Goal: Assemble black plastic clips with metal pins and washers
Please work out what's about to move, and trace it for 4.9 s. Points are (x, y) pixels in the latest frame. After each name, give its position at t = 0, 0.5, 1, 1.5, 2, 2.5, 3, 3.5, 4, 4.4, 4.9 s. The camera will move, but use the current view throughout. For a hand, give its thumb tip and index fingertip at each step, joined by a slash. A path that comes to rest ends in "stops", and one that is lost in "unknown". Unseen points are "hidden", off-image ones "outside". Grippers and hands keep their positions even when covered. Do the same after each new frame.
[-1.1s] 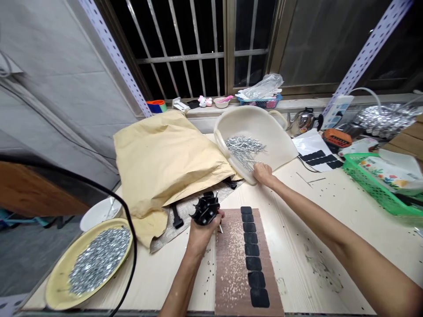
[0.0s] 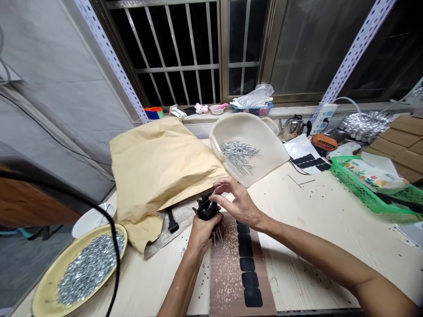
bunch of black plastic clips: (207, 209) (191, 206) (192, 207) (205, 205) (205, 206) (195, 197) (229, 197) (231, 194) (228, 197) stops
left hand: (224, 214)/(220, 207) (210, 206)/(205, 202) (208, 211)/(206, 206) (213, 220)/(212, 221) (212, 219)/(211, 218) (199, 206)/(197, 201) (229, 203)/(229, 191) (232, 201)/(230, 183) (266, 246)/(281, 226) (198, 240)/(200, 239) (195, 236)/(196, 239)
right hand: (214, 201)/(213, 188) (252, 171)/(255, 174) (257, 163)/(252, 160) (215, 191)/(191, 179) (199, 212)/(178, 186) (234, 191)/(229, 182) (273, 189)/(269, 187) (256, 197)/(253, 199) unknown

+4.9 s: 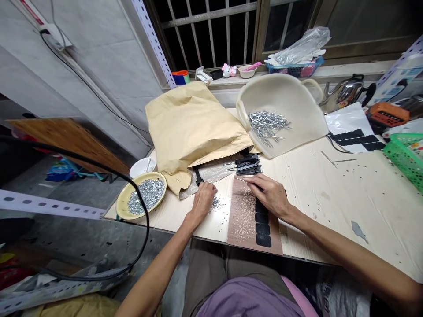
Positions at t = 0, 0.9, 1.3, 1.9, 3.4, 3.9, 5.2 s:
black plastic clip with metal pin: (269, 193) (273, 191) (278, 192) (281, 192) (301, 190) (294, 181) (326, 201)
left hand: (216, 190)/(217, 192) (232, 182)/(230, 181) (237, 182)/(237, 182) (241, 182)/(240, 182) (253, 190)/(249, 179) (246, 190)/(244, 177) (238, 174)/(239, 172)
right hand: (251, 185)/(242, 180) (244, 189)/(236, 184) (249, 186)/(250, 187) (252, 186)/(250, 186) (276, 182)/(275, 183) (269, 189)/(269, 193) (294, 199)/(292, 199)

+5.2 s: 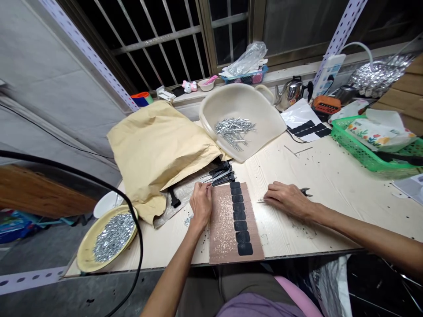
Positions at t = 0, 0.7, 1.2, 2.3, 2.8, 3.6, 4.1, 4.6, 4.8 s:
black plastic clip with metal pin: (296, 194) (306, 203) stops
black plastic clip with metal pin: hidden (218, 169) (214, 173) hidden (249, 205) (260, 205) stops
left hand: (211, 188)/(213, 185) (219, 178)/(220, 177) (217, 181)/(216, 174) (197, 208)/(200, 210) (209, 205)/(210, 204) (216, 201)/(218, 199) (218, 201)/(220, 197) (219, 200)/(221, 198) (221, 201)/(224, 198)
right hand: (266, 201)/(266, 200) (261, 183)/(257, 181) (246, 182)/(242, 193) (232, 202)/(222, 198) (222, 205)/(221, 204) (229, 201)/(230, 202) (230, 202)/(231, 202) (229, 202)/(230, 201) (233, 202)/(232, 201)

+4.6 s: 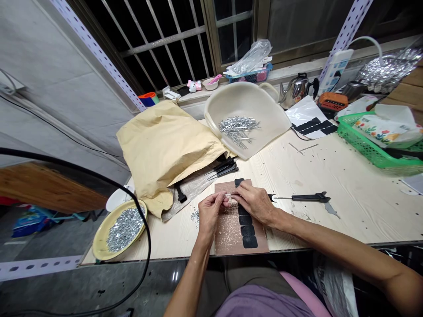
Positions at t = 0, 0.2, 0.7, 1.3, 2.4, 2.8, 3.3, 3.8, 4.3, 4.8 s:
black plastic clip with metal pin: (265, 196) (267, 199) (275, 200) (270, 190) hidden hidden (312, 202) stops
left hand: (224, 194)/(226, 192) (226, 195)/(229, 192) (222, 197)/(220, 188) (222, 197)/(219, 186) (213, 179)/(214, 178) (208, 177)/(207, 180) (201, 202)/(204, 201) (201, 207)/(203, 209) (206, 202)/(204, 204) (210, 204)/(209, 204)
right hand: (233, 196)/(234, 196) (237, 196)/(237, 195) (249, 203)/(250, 206) (246, 193)/(247, 198) (275, 186)/(271, 186) (198, 189)/(190, 192) (230, 191)/(221, 191) (233, 199)/(229, 196) (222, 207)/(213, 202) (226, 207)/(218, 204)

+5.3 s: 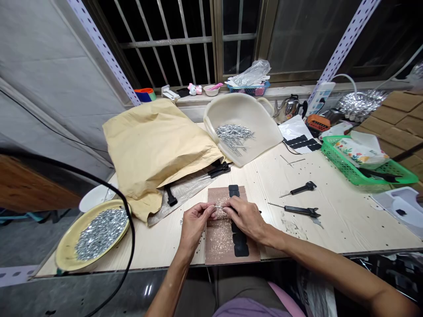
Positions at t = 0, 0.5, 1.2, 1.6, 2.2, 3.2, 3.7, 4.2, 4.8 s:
black plastic clip with metal pin: hidden (254, 212) (255, 210) (253, 211) (253, 211) (261, 207) (275, 203) (278, 213) (271, 213)
left hand: (215, 208)/(215, 206) (214, 206)/(214, 208) (213, 207)/(212, 208) (213, 206)/(212, 207) (213, 205)/(212, 206) (207, 199)/(214, 200) (227, 213)/(230, 208) (231, 213)/(229, 215) (230, 207)/(226, 207)
right hand: (226, 210)/(223, 209) (223, 210)/(223, 209) (222, 208)/(223, 208) (222, 208)/(221, 207) (221, 207)/(221, 206) (231, 201)/(231, 201) (249, 199)/(245, 197) (251, 207)/(242, 193) (239, 210)/(230, 206)

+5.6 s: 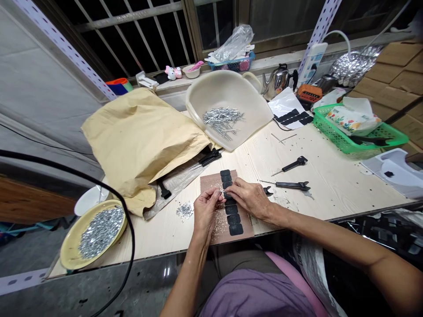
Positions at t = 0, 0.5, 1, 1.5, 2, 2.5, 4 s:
left hand: (221, 192)/(218, 189) (221, 191)/(220, 192) (221, 192)/(221, 191) (221, 192)/(221, 195) (223, 193)/(222, 197) stops

